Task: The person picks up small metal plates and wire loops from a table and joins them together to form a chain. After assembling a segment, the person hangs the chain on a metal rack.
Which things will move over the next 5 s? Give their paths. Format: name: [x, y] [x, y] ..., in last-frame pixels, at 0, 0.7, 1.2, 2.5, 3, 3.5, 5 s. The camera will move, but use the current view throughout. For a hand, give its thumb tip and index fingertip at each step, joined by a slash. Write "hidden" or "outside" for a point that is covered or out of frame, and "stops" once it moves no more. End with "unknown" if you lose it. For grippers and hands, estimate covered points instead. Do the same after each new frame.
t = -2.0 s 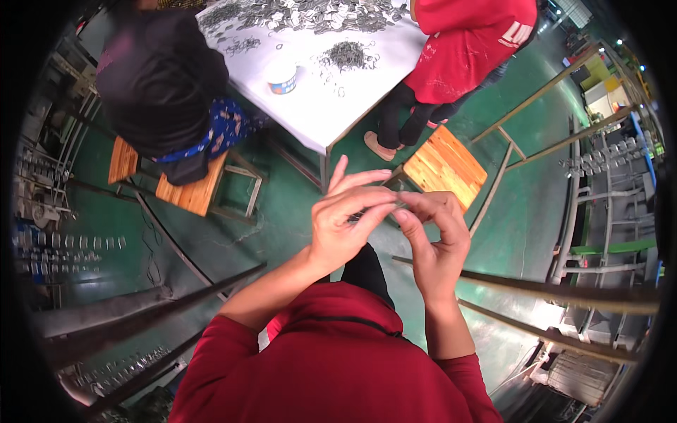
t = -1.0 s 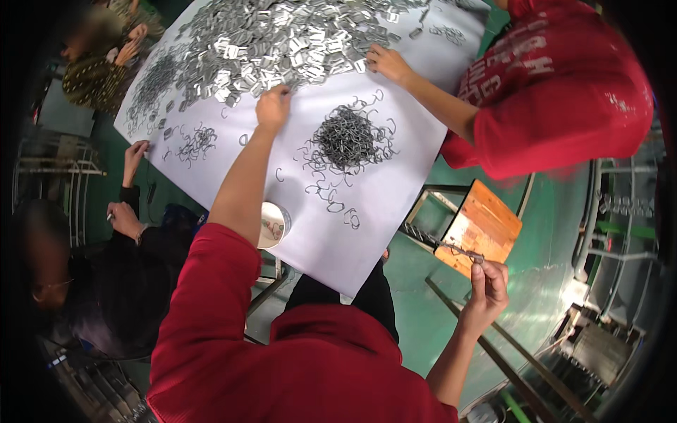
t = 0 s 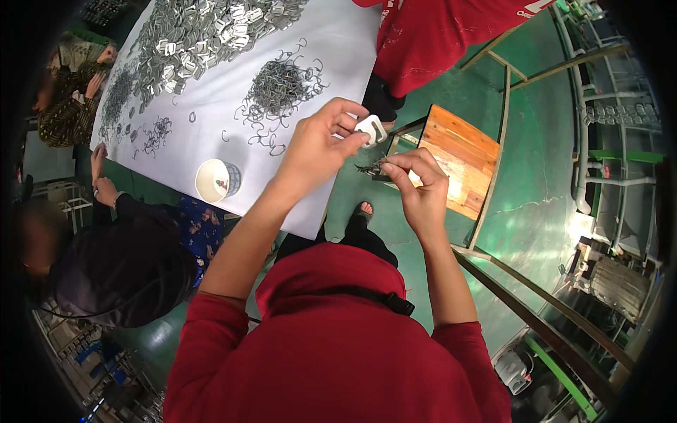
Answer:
chain of metal plates and wire loops: [372, 169] [361, 171] [363, 176] [369, 168] [357, 164] [371, 167] [354, 164]
slotted metal plate: [370, 131] [360, 162] hidden hidden hidden hidden hidden
left hand: [363, 137]/[367, 119] [357, 167]/[357, 157] [356, 186]/[362, 177] [358, 160]/[362, 148] [354, 160]/[360, 149] [316, 130]/[318, 111] [220, 73]/[211, 77]
right hand: [389, 166]/[390, 161] [371, 137]/[373, 132] [275, 123]/[274, 124] [372, 163]/[371, 159] [366, 161]/[363, 160] [384, 167]/[382, 163] [373, 173]/[372, 170]

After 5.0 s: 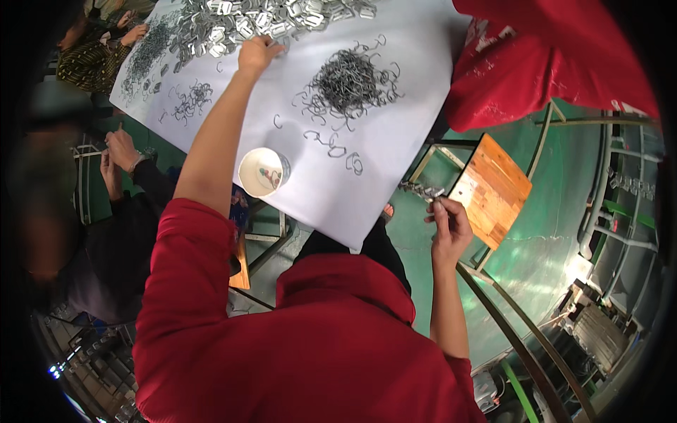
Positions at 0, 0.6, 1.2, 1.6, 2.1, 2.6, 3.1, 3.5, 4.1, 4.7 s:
chain of metal plates and wire loops: [421, 190] [424, 198] [430, 204] [421, 202] [418, 205] [427, 201] [431, 202] [434, 208] [426, 186] [416, 195]
slotted metal plate: [272, 42] [426, 185] [433, 200] hidden hidden hidden hidden hidden hidden hidden
slotted metal plate: hidden hidden hidden hidden hidden hidden hidden hidden [277, 36] [428, 179]
wire loop: hidden hidden hidden hidden [347, 129] [443, 185] [434, 198] [438, 200] hidden hidden
left hand: [282, 47]/[270, 48] [421, 189]/[425, 178] [428, 202]/[429, 195] [421, 210]/[426, 202] [413, 214]/[421, 202] [419, 200]/[424, 191] [425, 202]/[430, 190] [424, 198]/[432, 190] [290, 44]/[276, 40] [426, 181]/[432, 162]
right hand: [438, 205]/[437, 202] [434, 206]/[434, 203] [431, 208]/[431, 201] [383, 151]/[381, 146] [358, 136]/[358, 131] [447, 193]/[444, 192] [436, 204]/[432, 199] [438, 208]/[439, 203] [443, 210]/[444, 206] [427, 202]/[427, 196]

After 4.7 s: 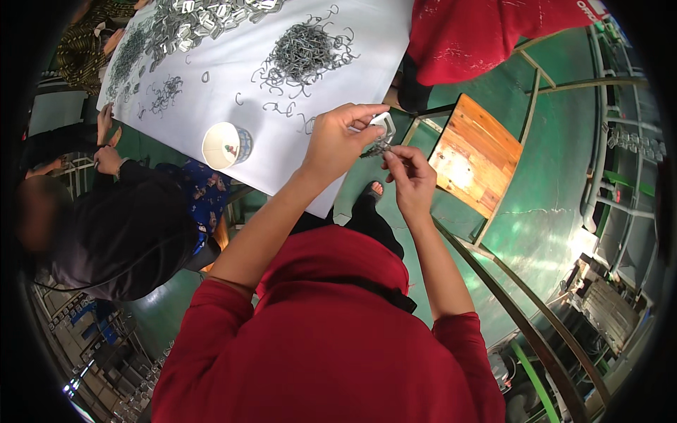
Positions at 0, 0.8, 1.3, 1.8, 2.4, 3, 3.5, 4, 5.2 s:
chain of metal plates and wire loops: [376, 150] [386, 151] [388, 148] [374, 143] [387, 142] [390, 139] [390, 133] [403, 137] [382, 153]
slotted metal plate: [382, 128] [385, 147] hidden hidden hidden hidden hidden hidden hidden
slotted metal plate: hidden hidden hidden hidden hidden [263, 18] [336, 59] [405, 125] hidden
wire loop: hidden hidden [352, 63] [381, 95] [390, 138] hidden hidden hidden hidden
left hand: [379, 130]/[384, 110] [378, 151]/[378, 143] [379, 152]/[383, 143] [369, 144]/[373, 136] [370, 140]/[373, 128] [272, 21]/[256, 18] [332, 62]/[330, 54] [400, 131]/[399, 124] [385, 166]/[386, 164]
right hand: [389, 156]/[389, 150] [401, 153]/[399, 149] [348, 63]/[362, 63] [387, 95]/[386, 98] [386, 149]/[390, 145] [411, 166]/[415, 163] [402, 148]/[406, 146] [396, 144]/[400, 141] [309, 112]/[303, 108]

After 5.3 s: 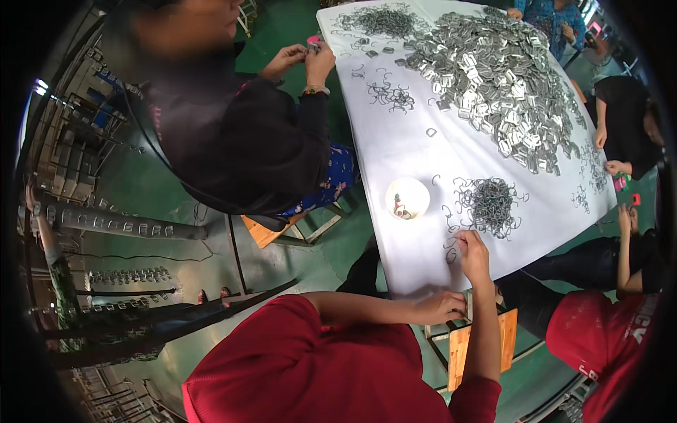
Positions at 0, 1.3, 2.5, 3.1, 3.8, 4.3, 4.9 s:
chain of metal plates and wire loops: [467, 307] [446, 332] outside hidden hidden hidden hidden
wire loop: [456, 234] [472, 372] hidden hidden hidden hidden hidden
left hand: [459, 317]/[461, 314] [465, 365]/[475, 369] [472, 411]/[479, 412] [466, 419]/[471, 420] [457, 410]/[463, 412] [458, 405]/[464, 405] [452, 390]/[458, 392]
right hand: [460, 240]/[461, 233] [466, 375]/[466, 373] unknown

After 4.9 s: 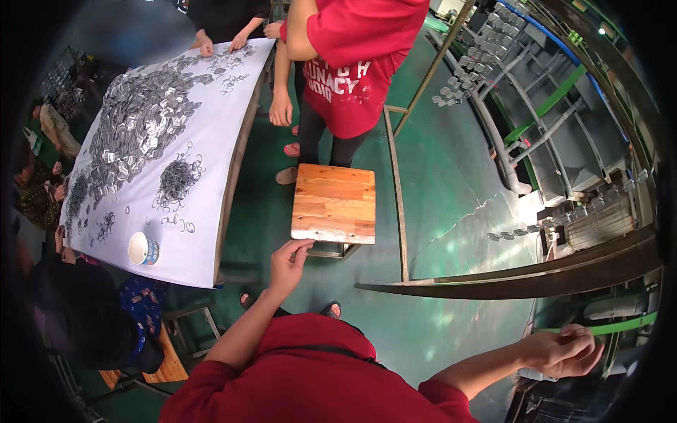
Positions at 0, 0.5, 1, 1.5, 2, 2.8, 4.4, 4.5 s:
left hand: [304, 248]/[311, 241] [187, 225]/[191, 217] [189, 239]/[194, 237] [182, 214]/[186, 210] [205, 205]/[210, 202] [213, 220]/[218, 218] [137, 256]/[133, 252] [138, 257]/[135, 254]
right hand: [590, 337]/[604, 336] [230, 207]/[228, 193] [205, 236]/[204, 229] [237, 222]/[236, 217] [243, 241]/[242, 237] [238, 259]/[240, 256] [177, 171]/[165, 164] [163, 189]/[155, 186]

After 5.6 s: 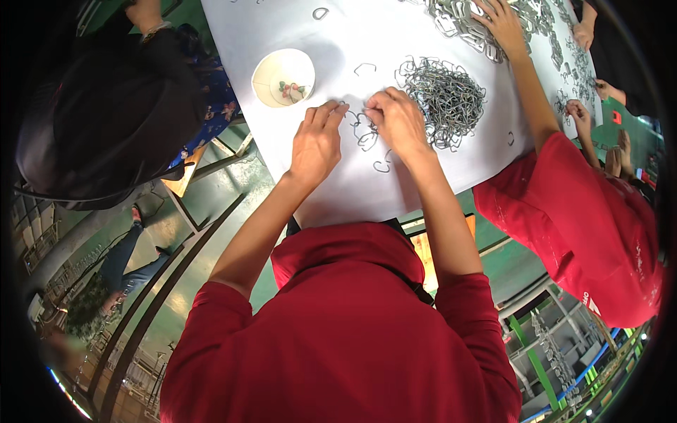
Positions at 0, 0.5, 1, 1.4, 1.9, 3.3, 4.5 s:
left hand: [332, 130]/[346, 113] [334, 128]/[347, 117] [329, 124]/[342, 114] [340, 134]/[358, 128] [448, 4]/outside outside [415, 62]/[413, 55]
right hand: [373, 111]/[374, 105] [387, 115]/[389, 112] [367, 80]/[368, 77] [391, 135]/[395, 132] [376, 150]/[376, 144] outside [466, 62]/[462, 65]

